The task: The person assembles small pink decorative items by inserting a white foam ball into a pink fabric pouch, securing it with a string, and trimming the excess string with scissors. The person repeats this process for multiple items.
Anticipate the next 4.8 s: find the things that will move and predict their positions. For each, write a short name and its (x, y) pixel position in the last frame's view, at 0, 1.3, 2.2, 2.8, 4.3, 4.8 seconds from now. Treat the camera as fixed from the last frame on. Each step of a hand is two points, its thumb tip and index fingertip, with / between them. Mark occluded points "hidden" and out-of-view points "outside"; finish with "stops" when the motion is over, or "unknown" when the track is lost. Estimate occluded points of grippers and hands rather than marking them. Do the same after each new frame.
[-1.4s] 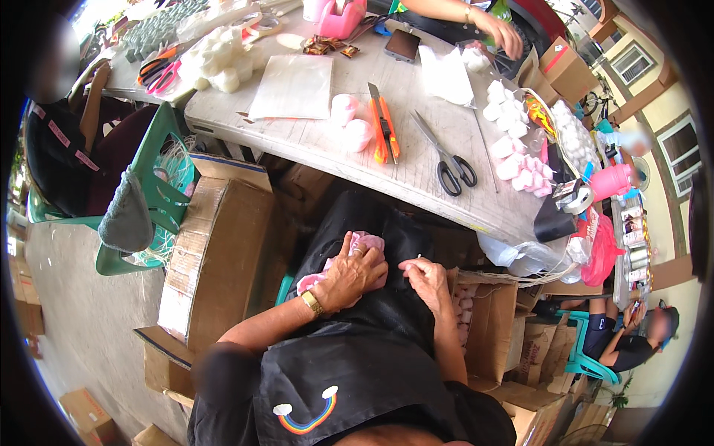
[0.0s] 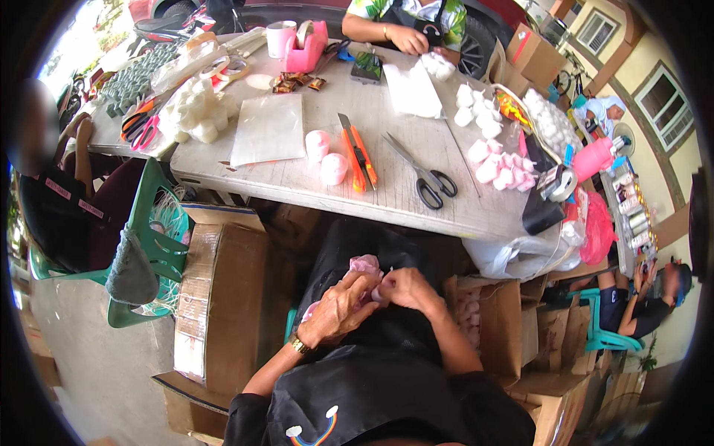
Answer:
small pink candle: (377, 292) (334, 242) (317, 241) (316, 242) (377, 279) (371, 286)
pink cloth: (351, 281) (311, 317) stops
thin metal rod: (462, 156) (467, 183) (408, 263) (401, 263) (452, 166) (452, 166)
short white wick string: (389, 272) hidden (468, 296) (465, 297) hidden (402, 274)
left hand: (375, 305)/(378, 280) (314, 235)/(350, 228) (330, 252)/(314, 223) (322, 251)/(314, 224) (398, 282)/(399, 280) (398, 287)/(399, 279)
right hand: (379, 291)/(385, 288) (496, 231)/(496, 224) (498, 292)/(494, 286) (494, 292)/(488, 284) (412, 279)/(406, 289) (399, 282)/(395, 257)

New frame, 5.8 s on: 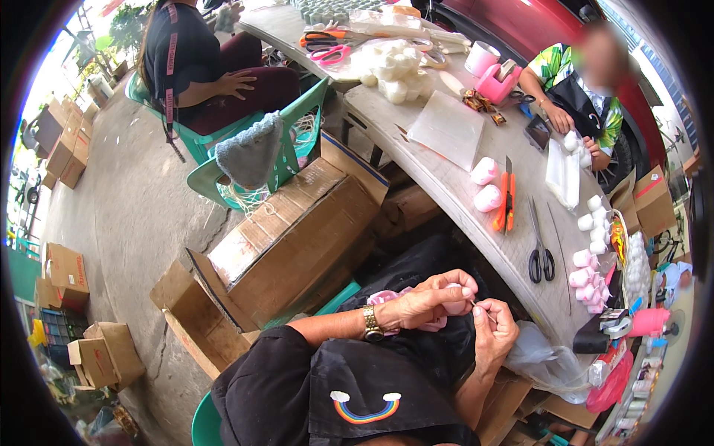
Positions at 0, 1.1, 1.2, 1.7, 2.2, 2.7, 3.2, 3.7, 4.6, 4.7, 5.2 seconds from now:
small pink candle: (454, 298) (471, 276) (470, 272) (469, 271) (467, 271) (467, 271) (467, 270) (468, 271) (461, 269) stops
short white wick string: (480, 308) (495, 306) (498, 312) (487, 306) (485, 303) (484, 305) (484, 302) (483, 303) (463, 312) (468, 293) (467, 298)
left hand: (469, 293)/(471, 289) (460, 263)/(484, 260) (454, 251)/(484, 257) (454, 248)/(485, 256) (456, 255)/(481, 255) (455, 256)/(479, 254) (452, 249)/(482, 257) (456, 256)/(480, 256) (454, 261)/(470, 249) stops
right hand: (476, 307)/(480, 304) (489, 299)/(495, 295) (489, 297)/(497, 294) (479, 288)/(486, 285) (477, 287)/(484, 284) (479, 285)/(484, 281) (478, 283)/(485, 279) (479, 282)/(483, 280) (471, 285)/(480, 278) (469, 287)/(479, 280) (475, 286)/(481, 281)

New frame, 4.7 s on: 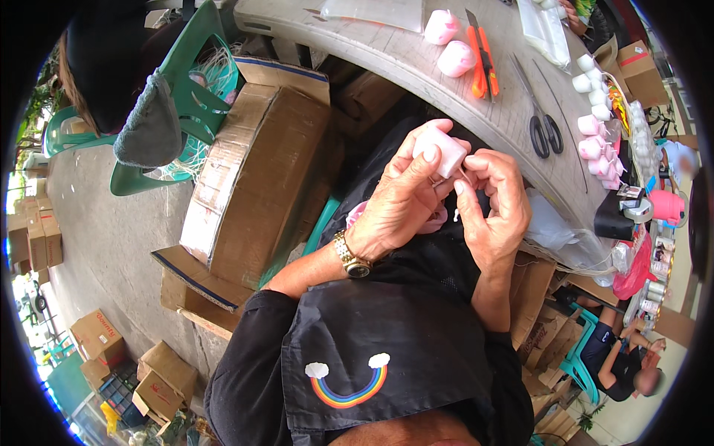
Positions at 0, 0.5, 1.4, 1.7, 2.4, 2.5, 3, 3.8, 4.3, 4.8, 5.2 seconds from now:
small pink candle: (441, 152) (441, 150) (426, 185) (435, 205) (456, 220) (453, 226) (453, 220) (427, 180) (424, 182) (417, 184) (417, 182)
short white wick string: (463, 184) (463, 191) (448, 167) (458, 180) (480, 214) (483, 214) (493, 211) (469, 188) (468, 190) (462, 192) (461, 189)
left hand: (428, 149)/(446, 125) (431, 150)/(446, 121) (419, 154)/(437, 156) (447, 177)/(457, 158) (473, 210)/(474, 213) (476, 212)/(474, 216) (480, 214)/(476, 220) (463, 186)/(466, 166) (465, 199)/(466, 186) (457, 198)/(453, 187) (460, 192)/(454, 182)
right hand: (462, 176)/(473, 165) (470, 172)/(476, 165) (461, 168)/(468, 164) (455, 175)/(456, 177) (503, 200)/(489, 204) (511, 202)/(495, 207) (517, 203)/(508, 202) (478, 186)/(477, 182) (462, 192)/(466, 192) (466, 193)/(463, 187) (460, 190)/(469, 188)

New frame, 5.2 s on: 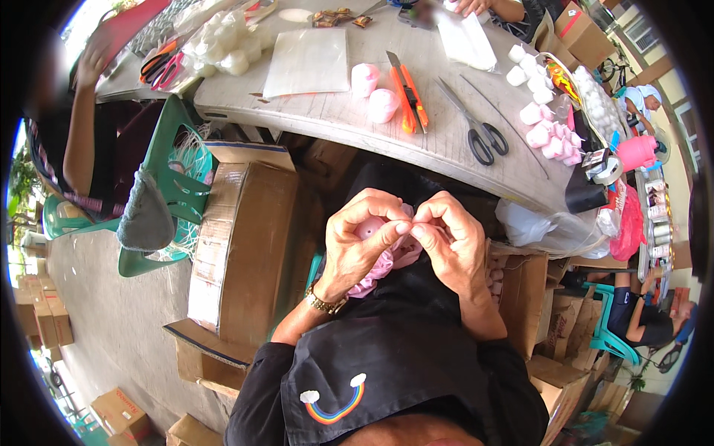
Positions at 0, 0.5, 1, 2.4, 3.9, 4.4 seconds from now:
small pink candle: (370, 230) (371, 226) (381, 214) (378, 204) stops
short white wick string: (411, 224) (407, 219) (413, 223) (397, 212) (400, 228) (402, 227)
left hand: (410, 228)/(403, 221) (405, 222)/(400, 219) (360, 196)/(381, 187) (357, 195)/(375, 174) (380, 206)/(365, 168) (386, 206)/(368, 169)
right hand: (411, 225)/(418, 222) (414, 219)/(414, 220) (414, 225)/(421, 218) (401, 213)/(401, 204) (406, 226)/(407, 216) (408, 228)/(407, 218)

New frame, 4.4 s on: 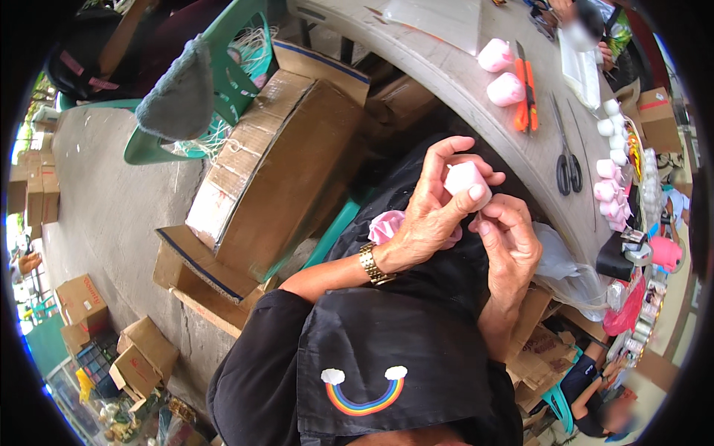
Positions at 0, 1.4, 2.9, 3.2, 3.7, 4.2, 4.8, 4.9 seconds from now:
small pink candle: (467, 186) (458, 223) (469, 227) (452, 200) (440, 199) (447, 214) (461, 234) (461, 237)
short white wick string: (477, 216) hidden hidden hidden (466, 179) hidden hidden hidden
black tape dispenser: (620, 256) (619, 255) (603, 227) (603, 227) (603, 227) (625, 244) (621, 227) (624, 222)
left hand: (483, 191)/(470, 143) (469, 222)/(474, 206) (482, 223)/(483, 219) (464, 196)/(468, 196) (452, 196)/(457, 193) (460, 209)/(464, 207) (473, 230)/(477, 228) (475, 235)/(478, 231)
right hand: (481, 220)/(487, 210) (603, 254)/(612, 258) (646, 150)/(646, 160) (620, 178)/(627, 192) (602, 154)/(602, 164) (617, 242)/(624, 246) (602, 224)/(630, 251) (604, 219)/(631, 246)

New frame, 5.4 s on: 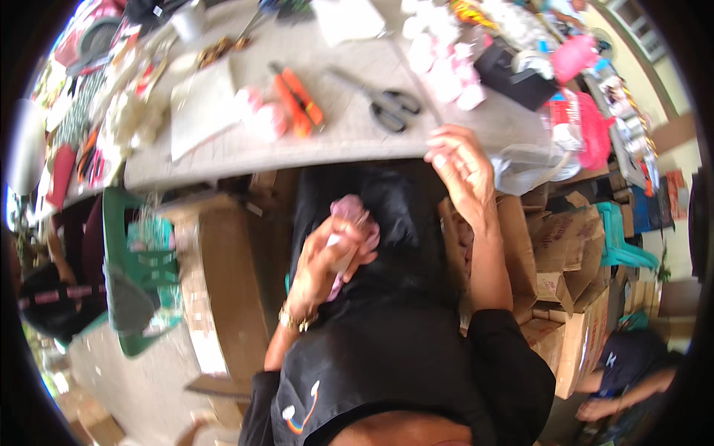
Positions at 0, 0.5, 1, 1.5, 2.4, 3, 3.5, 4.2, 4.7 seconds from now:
small pink candle: (341, 250) (316, 259) (282, 239) (320, 259) (316, 268) (336, 248) (335, 257) (322, 254) (334, 240)
pink cloth: (354, 226) (354, 226) (332, 253) (347, 241) (350, 216) (360, 212) (349, 220) (368, 216) (374, 211)
short white wick string: hidden (347, 228) (282, 209) hidden hidden hidden hidden hidden hidden
left hand: (346, 240)/(356, 238) (304, 239)/(333, 235) (289, 232)/(295, 220) (335, 253)/(330, 247) (308, 235)/(333, 250) (367, 261)/(350, 227) (356, 258)/(344, 235) (349, 267)/(346, 245) (357, 247)/(332, 228)
right hand: (443, 157)/(440, 144) (352, 229)/(345, 224) (353, 247)/(360, 240) (363, 214)/(362, 225) (361, 238)/(351, 215) (353, 231)/(355, 214) (346, 235)/(342, 211) (387, 226)/(366, 201) (377, 221)/(366, 203)

